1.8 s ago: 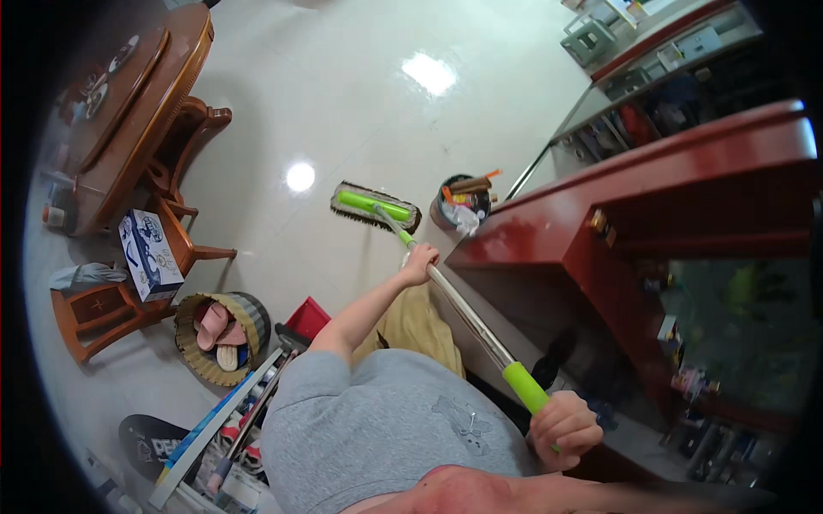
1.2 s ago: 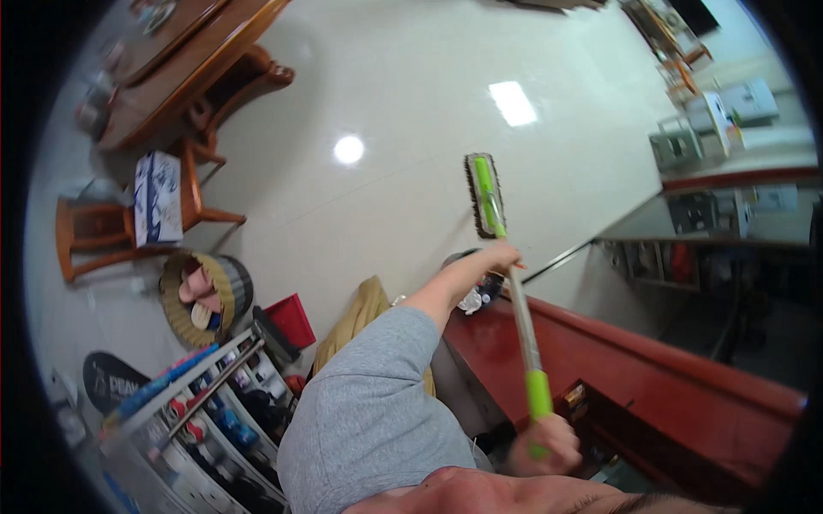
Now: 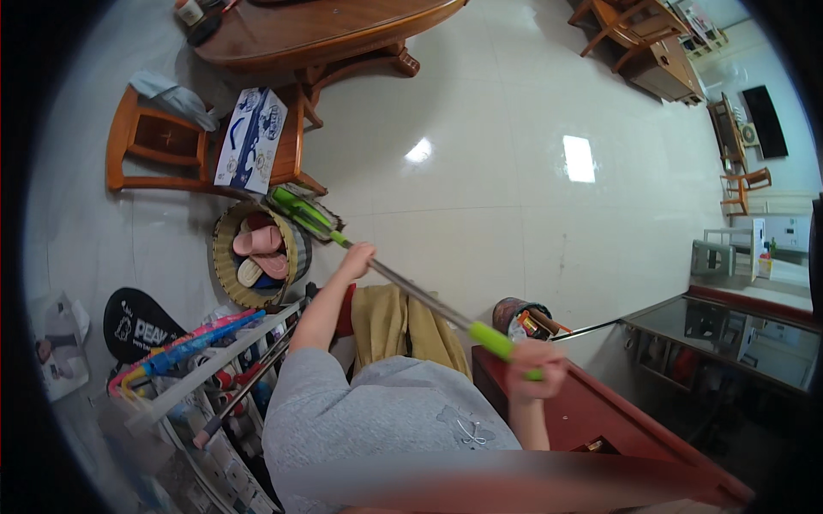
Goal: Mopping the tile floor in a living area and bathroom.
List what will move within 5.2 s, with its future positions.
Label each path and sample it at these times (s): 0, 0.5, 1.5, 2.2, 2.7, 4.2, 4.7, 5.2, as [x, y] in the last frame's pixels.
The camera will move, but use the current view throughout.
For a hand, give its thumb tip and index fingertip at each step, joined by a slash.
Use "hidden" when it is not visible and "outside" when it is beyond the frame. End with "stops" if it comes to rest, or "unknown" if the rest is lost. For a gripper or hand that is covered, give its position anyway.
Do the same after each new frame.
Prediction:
green flat mop with metal handle: [377, 266] [463, 279] [432, 169] [502, 223] [538, 242] [516, 255] [584, 328] [619, 260]
left hand: [370, 261]/[372, 258] [450, 278]/[450, 275] [392, 186]/[395, 184] [486, 248]/[488, 251] [521, 271]/[526, 271] [486, 260]/[489, 264] [553, 335]/[555, 334] [557, 251]/[561, 253]
right hand: [548, 369]/[543, 366] [633, 436]/[623, 442] [599, 238]/[588, 249] [686, 372]/[670, 376] [612, 442]/[607, 435] [582, 425]/[574, 423] [591, 476]/[583, 473] [703, 420]/[699, 414]

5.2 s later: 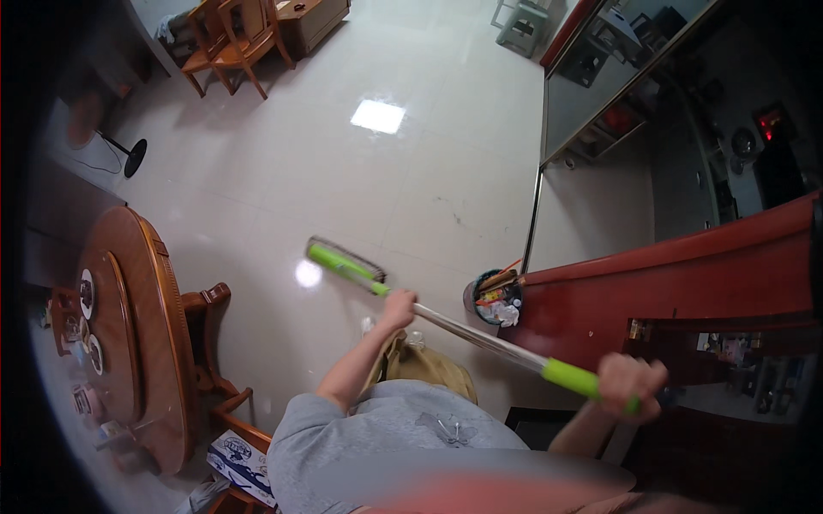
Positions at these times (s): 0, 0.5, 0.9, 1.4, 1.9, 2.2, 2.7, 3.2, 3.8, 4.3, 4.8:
green flat mop with metal handle: [422, 311] [348, 248] [459, 216] [490, 220] [441, 227] [384, 196] [301, 171] [410, 104] [482, 142] [456, 97] [391, 34]
left hand: [409, 307]/[413, 302] [354, 275]/[358, 273] [465, 255]/[471, 253] [494, 261]/[500, 259] [458, 261]/[464, 259] [406, 241]/[413, 237] [298, 216]/[298, 216] [406, 149]/[409, 150] [484, 203]/[492, 204] [465, 156]/[469, 152] [401, 95]/[403, 94]
right hand: [650, 402]/[639, 396] [509, 239]/[485, 256] [588, 283]/[547, 293] [574, 300]/[549, 307] [553, 481]/[518, 447] [664, 273]/[622, 298] [376, 63]/[363, 74] [547, 58]/[535, 68] [521, 29]/[502, 50] outside outside

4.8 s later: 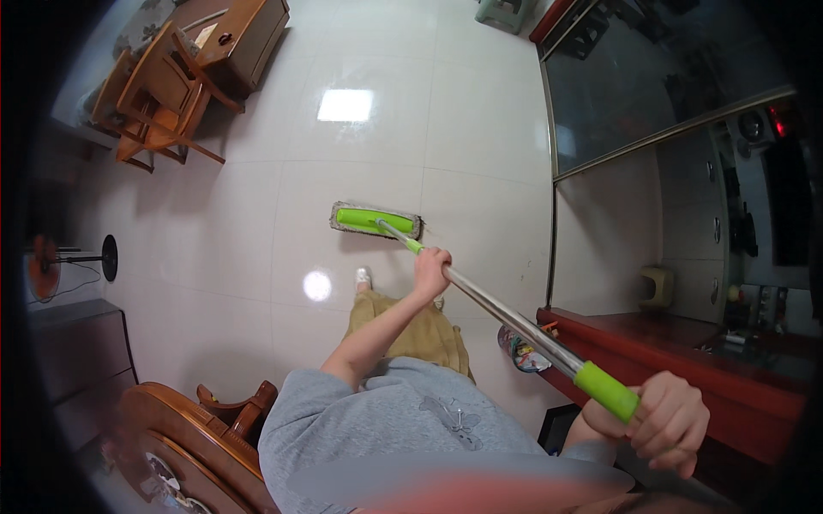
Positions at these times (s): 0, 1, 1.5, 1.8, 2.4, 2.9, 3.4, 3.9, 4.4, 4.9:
green flat mop with metal handle: [453, 276] [352, 166] [350, 173] [350, 175] [336, 212] [505, 320] [567, 366] [564, 359] [519, 306] [176, 217]
left hand: [444, 265]/[448, 265] [387, 208]/[394, 205] [384, 211]/[392, 208] [386, 200]/[394, 196] [331, 220]/[333, 219] [477, 319]/[479, 319] [544, 364]/[544, 363] [534, 360]/[538, 358] [504, 308]/[513, 300] [195, 228]/[194, 225]
right hand: [685, 476]/[654, 464] [417, 102]/[386, 154] [336, 138]/[319, 188] [337, 245]/[319, 259] [451, 303]/[422, 317] [619, 475]/[597, 476] outside outside/[656, 506] outside/[718, 484] [325, 208]/[328, 202]

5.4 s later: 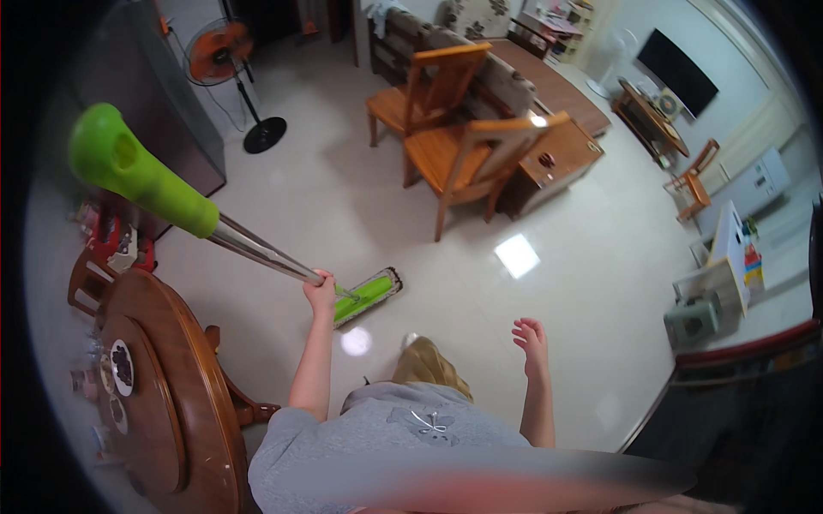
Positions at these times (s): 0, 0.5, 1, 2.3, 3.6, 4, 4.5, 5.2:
green flat mop with metal handle: [306, 275] [326, 209] [312, 78] [304, 16] [276, 4] outside outside [292, 1]
left hand: [332, 279]/[328, 278] [318, 213]/[315, 205] [336, 121]/[336, 118] [313, 39]/[312, 38] [279, 19]/[280, 18] [321, 4]/[323, 3] [344, 7]/[344, 7] [294, 18]/[293, 18]
right hand: [525, 327]/[523, 322] [336, 46]/[306, 59] outside/[327, 12] outside outside outside outside outside

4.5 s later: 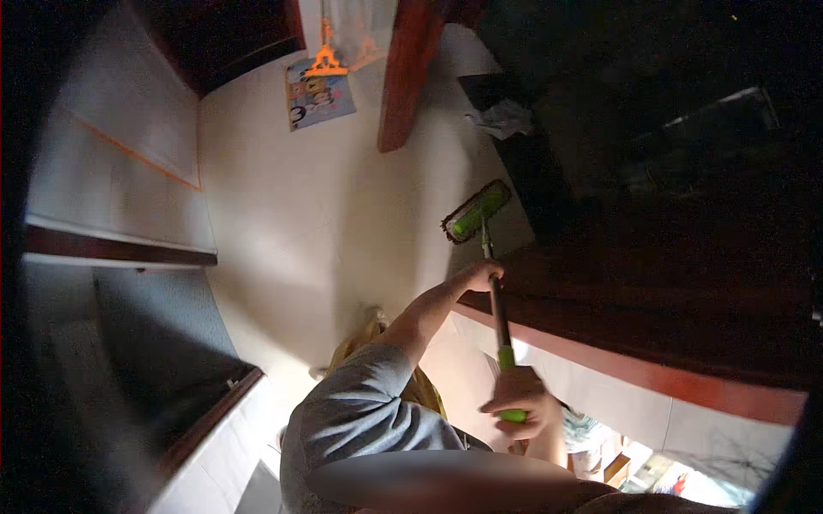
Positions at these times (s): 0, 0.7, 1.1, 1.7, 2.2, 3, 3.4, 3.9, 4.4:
green flat mop with metal handle: [495, 288] [272, 316] [253, 232] [278, 55] [246, 26] [209, 42] [205, 138] [170, 190] [109, 269]
left hand: [489, 281]/[489, 280] [296, 299]/[291, 302] [272, 251]/[267, 256] [301, 93]/[299, 90] [263, 43]/[256, 47] [232, 73]/[231, 78] [232, 173]/[230, 178] [214, 209]/[206, 211] [151, 260]/[147, 259]
right hand: [496, 433]/[484, 422] [349, 411]/[348, 407] [334, 140]/[315, 178] outside [267, 4]/[264, 3] outside [240, 15]/[240, 21] [150, 49]/[154, 57] [57, 196]/[63, 194]

